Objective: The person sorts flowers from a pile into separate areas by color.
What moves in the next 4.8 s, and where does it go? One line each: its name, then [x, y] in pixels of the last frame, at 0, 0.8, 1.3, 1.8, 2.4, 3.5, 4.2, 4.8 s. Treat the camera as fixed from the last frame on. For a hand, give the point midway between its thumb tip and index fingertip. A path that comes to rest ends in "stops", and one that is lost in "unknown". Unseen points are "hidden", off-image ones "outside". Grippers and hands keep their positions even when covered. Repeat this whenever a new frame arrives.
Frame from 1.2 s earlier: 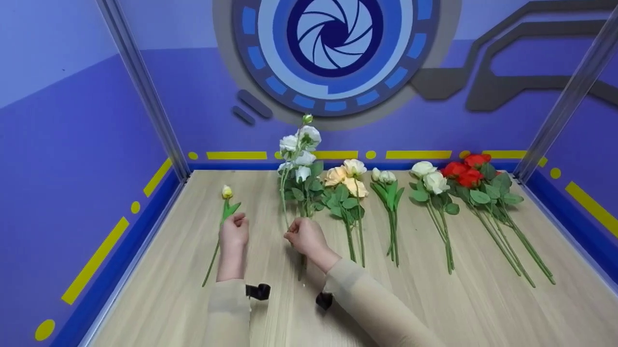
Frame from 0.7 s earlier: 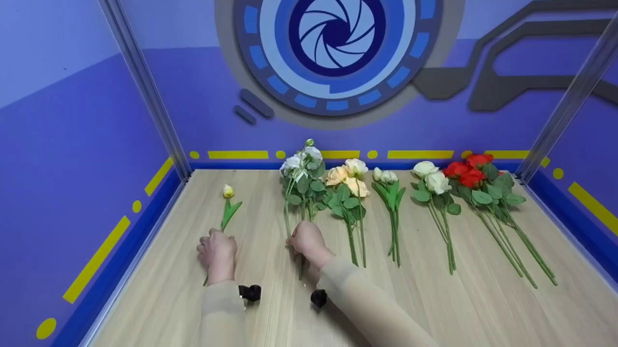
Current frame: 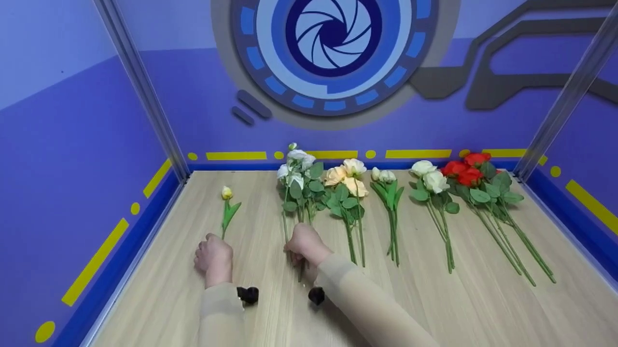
yellow tulip: [225, 224] [225, 224] [224, 223] [227, 212] [263, 197] [333, 189] [405, 201] [396, 211]
left hand: [219, 247] [219, 248] [223, 250] [229, 237] [271, 221] [344, 215] [386, 236] [395, 242]
right hand: [291, 255] [288, 251] [287, 254] [287, 250] [288, 245] [344, 240] [404, 236] [401, 237]

